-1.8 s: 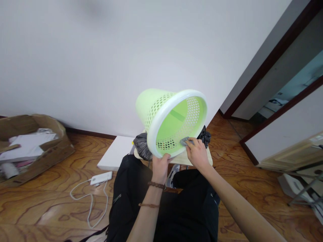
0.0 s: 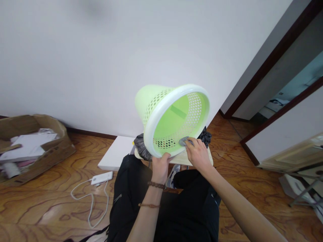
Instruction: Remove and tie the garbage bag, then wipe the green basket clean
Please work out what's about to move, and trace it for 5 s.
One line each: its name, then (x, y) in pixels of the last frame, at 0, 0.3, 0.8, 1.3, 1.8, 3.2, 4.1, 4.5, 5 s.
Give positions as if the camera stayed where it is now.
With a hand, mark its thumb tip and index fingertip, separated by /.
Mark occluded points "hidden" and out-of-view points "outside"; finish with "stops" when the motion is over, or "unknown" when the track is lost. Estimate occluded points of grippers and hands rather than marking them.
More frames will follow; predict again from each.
small gray cleaning cloth: (184, 141) (178, 145) (180, 143) (182, 142) (184, 142) (178, 144) (183, 140) stops

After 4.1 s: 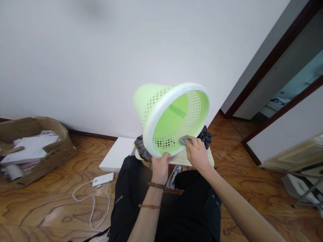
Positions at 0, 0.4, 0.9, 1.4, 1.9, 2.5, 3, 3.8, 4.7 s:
small gray cleaning cloth: (184, 140) (184, 140) (186, 139) (186, 139) (184, 141) (176, 148) (174, 150) (189, 139) (174, 149)
right hand: (187, 147)/(182, 141) (188, 147)/(183, 140) (189, 146)/(185, 140) (188, 147)/(184, 141) (187, 149)/(182, 142) (183, 154)/(177, 147) (182, 155)/(176, 149) (193, 146)/(187, 139) (180, 156)/(174, 148)

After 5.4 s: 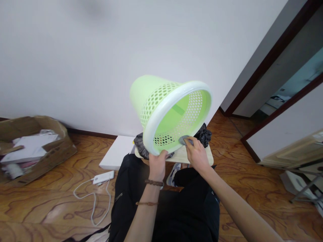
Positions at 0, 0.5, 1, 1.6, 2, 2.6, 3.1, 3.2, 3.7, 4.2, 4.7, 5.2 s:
green plastic waste basket: (171, 113) (169, 116) (170, 115) (176, 115) (179, 114) (191, 116) (175, 116) (178, 117) (192, 122) (188, 121) (187, 124) (191, 122)
small gray cleaning cloth: (184, 140) (181, 143) (175, 146) (176, 147) (184, 144) (181, 147) (181, 144) (181, 144) (180, 149) (180, 147) (185, 147) (191, 146)
left hand: (169, 150)/(162, 139) (168, 151)/(160, 139) (169, 151)/(161, 138) (172, 151)/(166, 139) (175, 151)/(168, 140) (178, 153)/(171, 139) (178, 152)/(170, 139) (178, 152)/(170, 139) (176, 154)/(172, 141) (176, 153)/(172, 141) (176, 154)/(171, 142) (179, 153)/(174, 141)
right hand: (188, 147)/(182, 140) (185, 150)/(180, 142) (179, 154)/(175, 146) (180, 156)/(176, 146) (188, 147)/(181, 140) (183, 153)/(179, 141) (185, 145)/(179, 138) (185, 145)/(178, 138) (183, 153)/(177, 143) (184, 150)/(178, 143) (187, 154)/(178, 147) (194, 149)/(187, 144)

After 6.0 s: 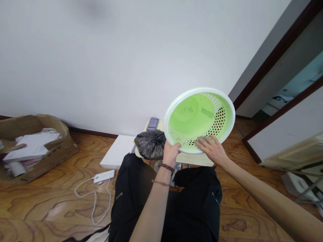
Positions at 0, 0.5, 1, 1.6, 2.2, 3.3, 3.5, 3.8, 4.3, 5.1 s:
green plastic waste basket: (199, 120) (187, 121) (177, 117) (176, 117) (174, 117) (171, 115) (173, 115) (172, 115) (173, 116) (170, 114)
small gray cleaning cloth: (201, 143) (195, 141) (194, 132) (192, 133) (189, 136) (187, 136) (191, 135) (187, 138) (187, 139) (188, 136)
left hand: (183, 144)/(178, 136) (181, 153)/(176, 141) (179, 151)/(170, 139) (174, 148)/(167, 139) (180, 151)/(173, 141) (176, 150)/(170, 141) (177, 150)/(170, 142) (176, 150)/(171, 142) (176, 150)/(170, 142) (173, 150)/(167, 141)
right hand: (204, 146)/(195, 141) (198, 145)/(192, 138) (195, 140)/(192, 131) (195, 140)/(191, 134) (192, 142)/(189, 138) (190, 143)/(188, 139) (194, 141)/(192, 137) (190, 144)/(186, 141) stops

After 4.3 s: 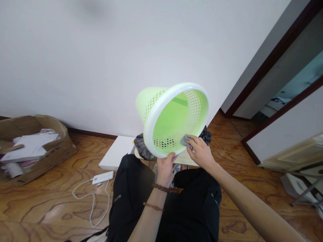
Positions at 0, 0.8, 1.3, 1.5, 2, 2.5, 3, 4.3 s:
small gray cleaning cloth: (186, 141) (187, 138) (181, 142) (184, 140) (183, 142) (185, 138) (187, 137) (178, 146)
right hand: (189, 147)/(186, 143) (191, 145)/(187, 141) (187, 149)/(182, 145) (188, 147)/(184, 143) (188, 149)/(184, 145) (189, 146)/(185, 142) (190, 145)/(186, 141) (183, 154)/(177, 147)

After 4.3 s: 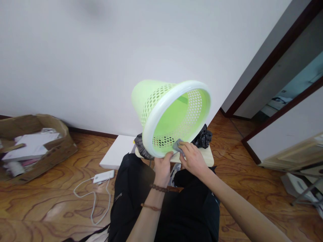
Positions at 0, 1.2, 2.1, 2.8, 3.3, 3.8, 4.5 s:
green plastic waste basket: (171, 116) (162, 116) (175, 120) (173, 118) (176, 119) stops
small gray cleaning cloth: (178, 145) (178, 142) (194, 138) (199, 129) (190, 140) (198, 131) (188, 142)
left hand: (172, 151)/(169, 145) (172, 149)/(166, 142) (162, 148)/(160, 143) (169, 151)/(162, 141) (175, 152)/(170, 144) (177, 153)/(169, 143) (179, 154)/(173, 145)
right hand: (183, 153)/(177, 146) (187, 144)/(189, 139) (193, 138)/(194, 136) (199, 129)/(200, 124) (190, 140)/(194, 136) (197, 132)/(199, 130) (187, 143)/(188, 139)

